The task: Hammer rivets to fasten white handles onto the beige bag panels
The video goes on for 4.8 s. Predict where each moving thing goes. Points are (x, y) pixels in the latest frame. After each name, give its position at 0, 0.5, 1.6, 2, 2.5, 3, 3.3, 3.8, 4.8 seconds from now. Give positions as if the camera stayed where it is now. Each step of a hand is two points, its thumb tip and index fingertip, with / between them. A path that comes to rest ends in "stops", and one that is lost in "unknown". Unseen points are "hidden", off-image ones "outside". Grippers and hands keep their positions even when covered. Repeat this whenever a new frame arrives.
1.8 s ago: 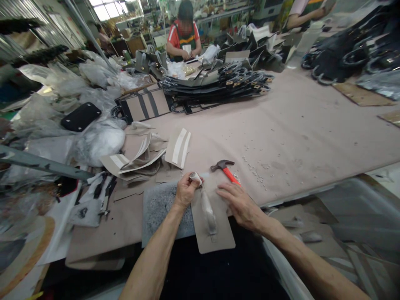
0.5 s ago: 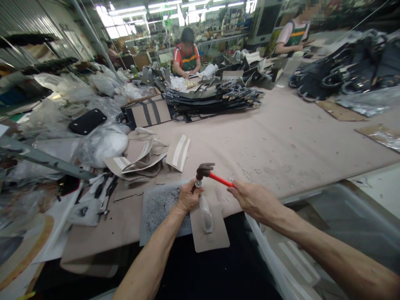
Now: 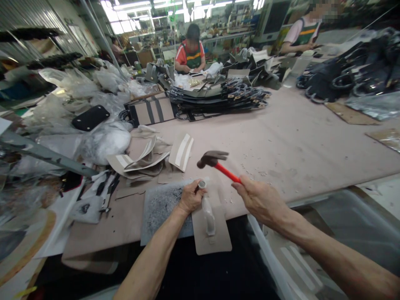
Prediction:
claw hammer with red and black handle: (233, 177) (232, 182) (239, 190) (239, 190) (239, 190) (237, 189) (236, 175) (245, 170) (234, 188)
metal rivet punch: (201, 186) (201, 185) (193, 175) (194, 178) (192, 181) (195, 182) (196, 183) (196, 184) (185, 179)
left hand: (205, 190)/(206, 189) (205, 190)/(206, 188) (199, 177)/(196, 174) (199, 180)/(198, 177) (197, 183)/(196, 181) (200, 187)/(199, 182) (200, 188)/(200, 184) (200, 188)/(201, 186) (191, 180)/(190, 180)
right hand: (233, 188)/(239, 193) (234, 186)/(236, 191) (206, 203)/(209, 190) (197, 207)/(202, 194) (208, 204)/(209, 193) (235, 195)/(236, 193) (232, 182)/(234, 190) (237, 183)/(241, 189) (200, 216)/(198, 219)

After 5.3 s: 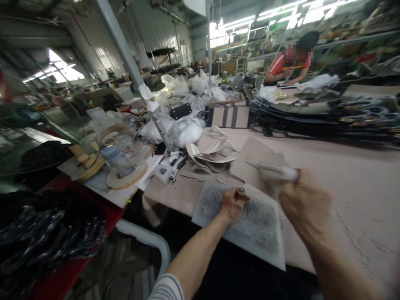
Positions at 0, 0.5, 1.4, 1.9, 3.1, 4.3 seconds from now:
claw hammer with red and black handle: (317, 231) (317, 231) (317, 231) (317, 231) (336, 213) (332, 231)
metal rivet punch: (240, 193) (235, 190) (227, 185) (262, 188) (264, 195) (262, 195)
beige bag panel with white handle: (251, 160) (251, 160) (271, 200) (263, 237) (267, 236) (266, 239)
right hand: (283, 181)/(280, 177) (220, 187)/(209, 177) (294, 208)/(282, 194) (281, 248)/(267, 234) (331, 226)/(335, 237) (267, 231)/(260, 225)

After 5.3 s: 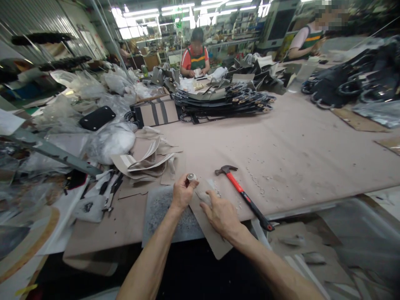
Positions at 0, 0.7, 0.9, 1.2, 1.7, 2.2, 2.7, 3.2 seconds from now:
claw hammer with red and black handle: (241, 191) (241, 191) (241, 191) (238, 188) (239, 176) (233, 184) (233, 184) (228, 188)
metal rivet punch: (191, 178) (196, 182) (196, 182) (199, 181) (201, 185) (200, 187) stops
left hand: (197, 181)/(196, 179) (201, 183)/(199, 182) (202, 184)/(200, 183) (204, 187)/(205, 186) (203, 190)/(205, 188) stops
right hand: (204, 203)/(207, 192) (200, 203)/(203, 199) (213, 200)/(214, 195) (243, 194)/(247, 190) (237, 185)/(238, 193) (237, 191)/(241, 198) (235, 187)/(238, 195) (233, 193)/(238, 198)

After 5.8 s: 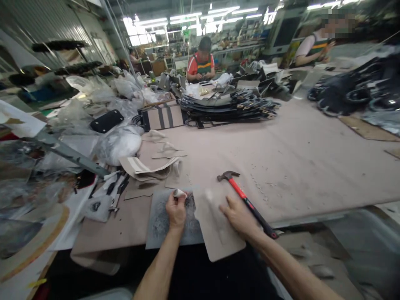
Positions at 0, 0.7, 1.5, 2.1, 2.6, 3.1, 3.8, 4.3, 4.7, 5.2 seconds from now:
claw hammer with red and black handle: (243, 197) (243, 197) (243, 198) (260, 163) (238, 191) (243, 197) (243, 197) (243, 197) (241, 195) (243, 188)
metal rivet punch: (179, 194) (201, 184) (205, 187) (207, 187) (206, 189) (202, 183) (199, 182) (203, 180) (204, 181) (207, 181)
left hand: (185, 194)/(183, 192) (206, 186)/(205, 184) (209, 190)/(210, 187) (210, 192)/(210, 189) (209, 192)/(211, 188) (207, 185)/(204, 184) (206, 185)/(204, 182) (208, 182)/(206, 180) (209, 184)/(209, 183) (210, 186)/(211, 184)

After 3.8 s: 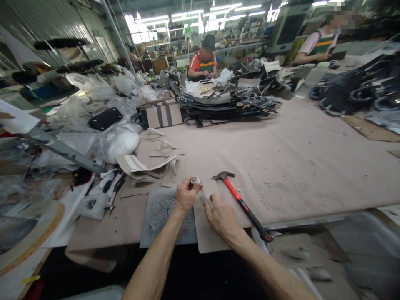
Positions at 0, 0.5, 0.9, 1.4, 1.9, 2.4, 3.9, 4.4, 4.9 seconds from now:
claw hammer with red and black handle: (239, 198) (239, 198) (238, 195) (238, 188) (260, 159) (234, 191) (238, 198) stops
metal rivet punch: (195, 181) (199, 180) (200, 181) (203, 181) (204, 182) (203, 183) (182, 190) (184, 191) (186, 191)
beige bag panel with white handle: (152, 135) (152, 135) (152, 135) (152, 135) (152, 135) (152, 135) (152, 135) (150, 136) (170, 150)
beige bag panel with white handle: (166, 150) (166, 150) (166, 150) (166, 150) (166, 150) (166, 150) (166, 150) (166, 150) (191, 164)
left hand: (202, 184)/(200, 181) (204, 181)/(202, 179) (205, 184)/(205, 182) (206, 186)/(207, 183) (207, 188)/(208, 184) (207, 187)/(207, 185) (187, 190)/(187, 186) unknown
right hand: (206, 202)/(210, 203) (206, 207)/(208, 208) (235, 200)/(239, 197) (236, 188)/(238, 197) (247, 179)/(251, 187) (235, 195)/(236, 195) (162, 141)/(164, 136) (154, 139)/(156, 130) (177, 148)/(179, 150)

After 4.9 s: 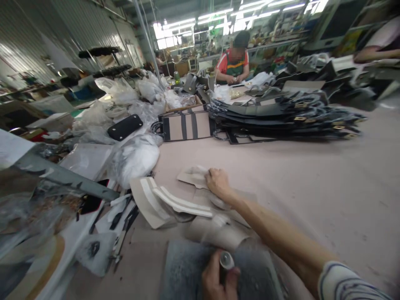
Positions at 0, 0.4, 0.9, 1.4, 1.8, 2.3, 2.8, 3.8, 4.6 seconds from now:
metal rivet punch: (226, 262) (223, 262) (224, 265) (256, 270) (259, 268) (262, 271) (266, 278) (265, 280) (240, 259)
beige bag panel with white handle: (197, 177) (262, 147) outside outside outside outside outside outside outside
beige bag panel with white handle: (228, 204) (254, 186) stops
left hand: (234, 266)/(230, 253) (235, 268)/(229, 258) (236, 275)/(229, 262) (274, 289)/(265, 272) (273, 285)/(267, 272) (273, 285)/(270, 275) (275, 295)/(275, 284) (276, 298)/(278, 283) (253, 263)/(242, 252)
right hand: (207, 175)/(209, 176) (292, 151)/(285, 154) outside/(281, 299) outside outside outside outside outside outside

